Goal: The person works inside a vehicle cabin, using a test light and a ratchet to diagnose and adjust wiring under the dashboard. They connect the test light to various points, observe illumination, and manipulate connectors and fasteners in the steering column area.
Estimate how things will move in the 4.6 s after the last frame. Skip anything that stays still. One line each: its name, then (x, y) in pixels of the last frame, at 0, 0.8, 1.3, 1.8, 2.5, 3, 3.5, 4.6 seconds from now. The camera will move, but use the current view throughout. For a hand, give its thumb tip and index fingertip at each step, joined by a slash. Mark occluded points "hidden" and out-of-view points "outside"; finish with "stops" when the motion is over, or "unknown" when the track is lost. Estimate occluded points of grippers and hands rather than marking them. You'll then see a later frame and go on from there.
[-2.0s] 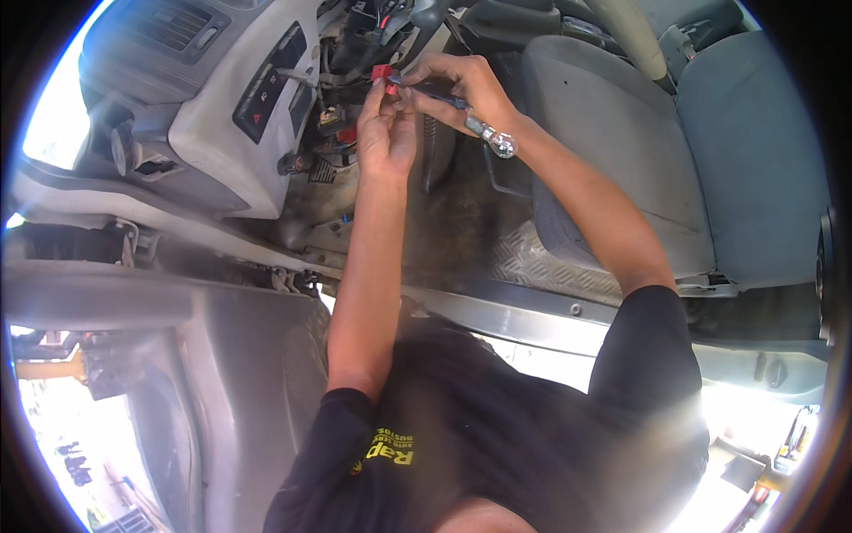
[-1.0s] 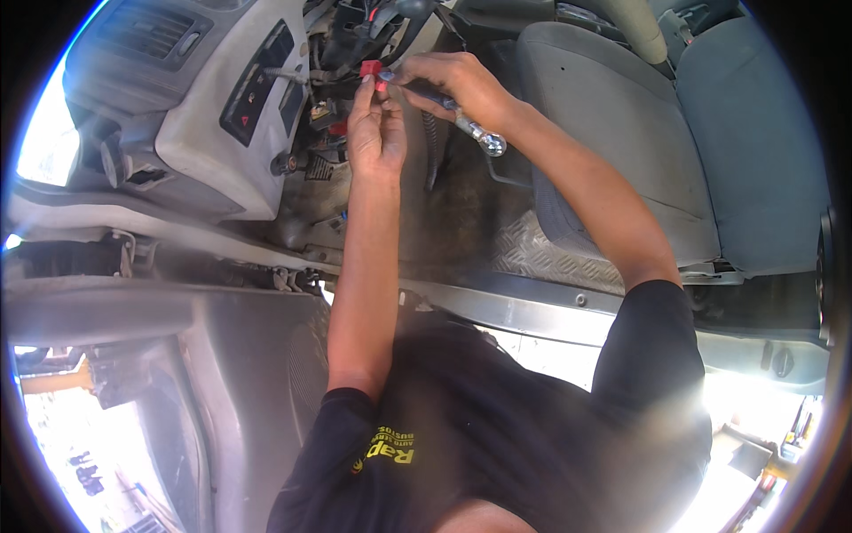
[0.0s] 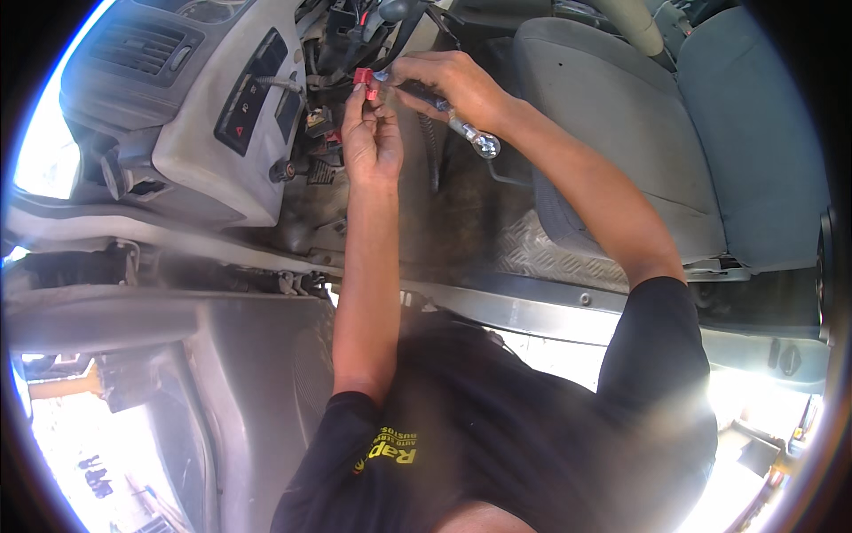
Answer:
test light with bulb and coiled cord: (450, 117) (412, 125) (289, 178) (296, 200) (260, 236) (183, 389) (175, 474) (234, 489)
red wiring connector: (365, 81) (380, 72) stops
left hand: (356, 86)/(363, 82) (381, 121)/(370, 108) (305, 178)/(302, 148) (301, 201)/(302, 151) (248, 263)/(254, 205) (182, 418)/(160, 324) (192, 516)/(145, 452) (246, 490)/(237, 453)
right hand: (413, 89)/(394, 79) (423, 107)/(406, 81) (415, 115)/(421, 89) (427, 35)/(440, 39) (436, 28)/(454, 23) (477, 80)/(481, 62) (452, 109)/(439, 86) (391, 202)/(373, 178)

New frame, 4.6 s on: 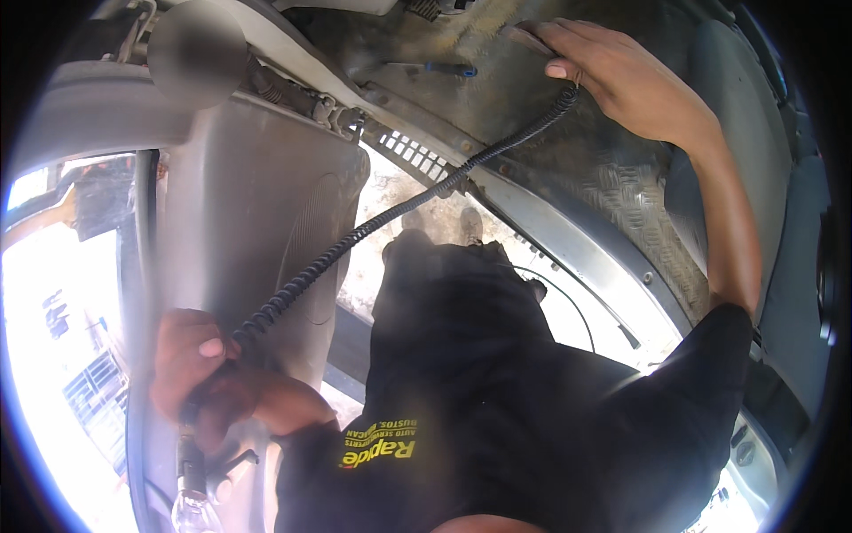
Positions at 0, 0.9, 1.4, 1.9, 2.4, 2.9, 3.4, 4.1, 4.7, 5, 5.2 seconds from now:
test light with bulb and coiled cord: (196, 406) (159, 342) (169, 338) (168, 346) (170, 348) (163, 344) (278, 262) outside outside hidden hidden
left hand: (213, 408)/(207, 344) (179, 361)/(198, 315) (211, 319)/(214, 313) (202, 324)/(215, 314) (194, 342)/(208, 308) (208, 337)/(207, 309) (312, 296)/(329, 245) (275, 156)/(287, 92) (235, 120)/(241, 73) stops
right hand: (553, 67)/(536, 31) (376, 127)/(384, 138) (372, 122)/(378, 131) (375, 114)/(384, 127) (376, 115)/(383, 122) (381, 119)/(393, 125) (317, 238)/(288, 186) unknown

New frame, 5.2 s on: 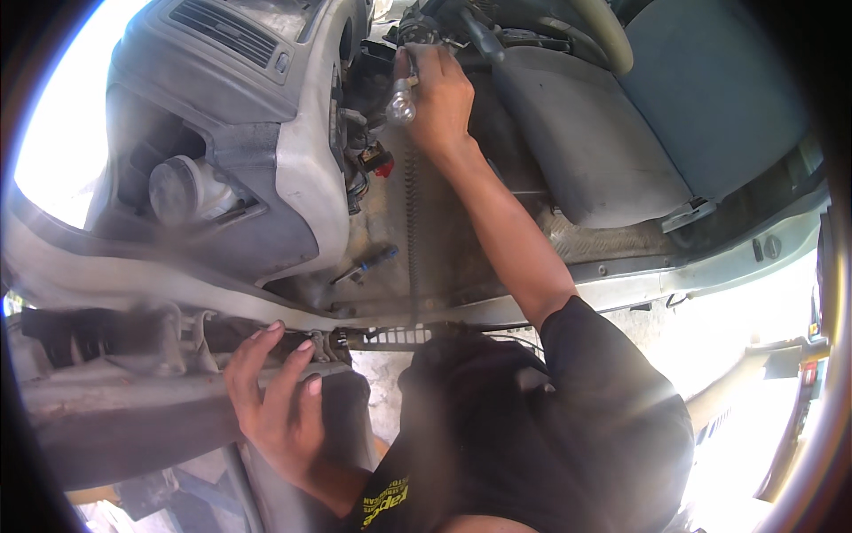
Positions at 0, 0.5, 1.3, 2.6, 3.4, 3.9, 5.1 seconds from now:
test light with bulb and coiled cord: (405, 80) (425, 101) (434, 98) (435, 101) (436, 130) (425, 100) (428, 89)
left hand: (317, 374)/(300, 347) (319, 373)/(305, 345) (320, 368)/(305, 341) (319, 368)/(306, 341) (309, 360)/(300, 333) (308, 353)/(298, 329) (312, 356)/(304, 333)
right hand: (401, 60)/(408, 50) (413, 72)/(420, 61) (420, 74)/(419, 64) (418, 78)/(425, 65) (425, 101)/(432, 91) (417, 73)/(428, 64) (426, 74)/(435, 57)

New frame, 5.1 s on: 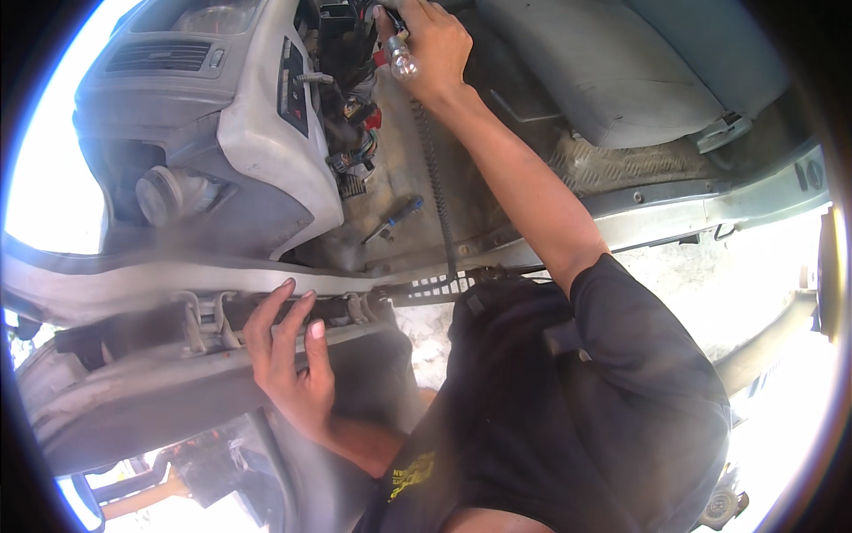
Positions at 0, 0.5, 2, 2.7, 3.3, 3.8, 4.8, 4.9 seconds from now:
test light with bulb and coiled cord: (397, 33) (409, 42) (496, 138) (452, 137) (398, 119) (416, 103) (420, 110) (420, 110)
left hand: (315, 318)/(306, 296) (359, 319)/(355, 295) (380, 267)/(379, 261) (348, 158)/(361, 137) (346, 176)/(353, 163) (362, 171)/(363, 158) (356, 173)/(351, 157) (356, 173)/(351, 157)
right hand: (389, 19)/(394, 1) (386, 9)/outside (455, 152)/(448, 146) (405, 156)/(396, 150) (356, 151)/(349, 149) (372, 136)/(371, 133) (364, 148)/(371, 144) (364, 148)/(371, 144)

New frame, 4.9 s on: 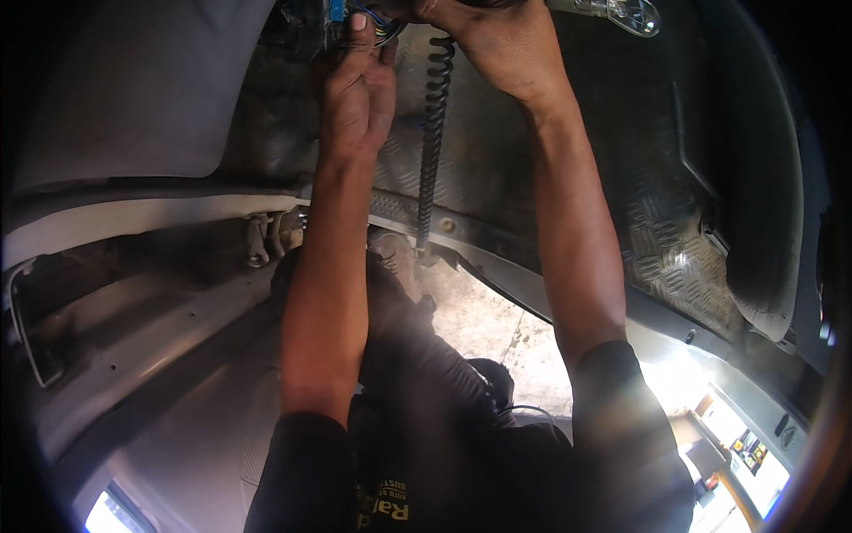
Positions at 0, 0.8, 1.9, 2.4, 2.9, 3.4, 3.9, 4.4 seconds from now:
test light with bulb and coiled cord: (566, 4) (514, 10) (486, 15) (483, 17) (449, 56) (459, 50) (452, 43) (434, 49)
left hand: (356, 29)/(365, 2) (349, 23)/outside (359, 33)/(359, 19) (362, 31)/(361, 16) (359, 44)/(373, 33) (380, 52)/(387, 39) (387, 63)/(377, 44) (357, 62)/(373, 44)
right hand: outside outside (387, 9)/(395, 7) (396, 11)/(399, 10) (383, 33)/(390, 25) (403, 39)/(402, 32) (402, 42)/(402, 33) (384, 58)/(388, 33)

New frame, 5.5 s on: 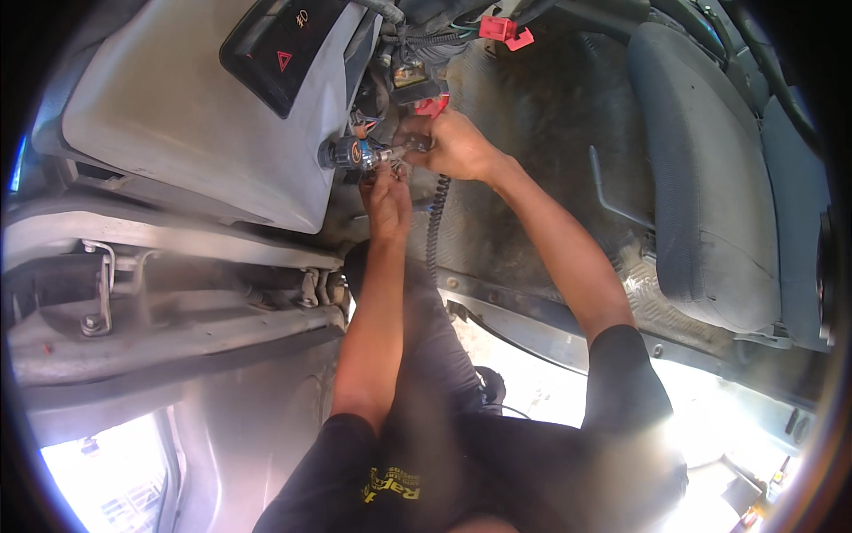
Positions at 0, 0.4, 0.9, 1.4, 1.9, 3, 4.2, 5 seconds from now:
test light with bulb and coiled cord: (406, 148) (398, 153) (403, 119) (403, 117) (404, 125) (456, 118) (442, 128) (442, 129)
left hand: (382, 163)/(373, 152) (376, 155)/(370, 142) (373, 156)/(374, 145) (366, 153)/(368, 141) (375, 158)/(370, 144) stops
right hand: (410, 158)/(400, 138) (405, 159)/(400, 138) (397, 138)/(408, 130) (392, 141)/(394, 135) (396, 148)/(387, 133) (397, 140)/(397, 134) (395, 146)/(395, 136) (392, 146)/(393, 138)

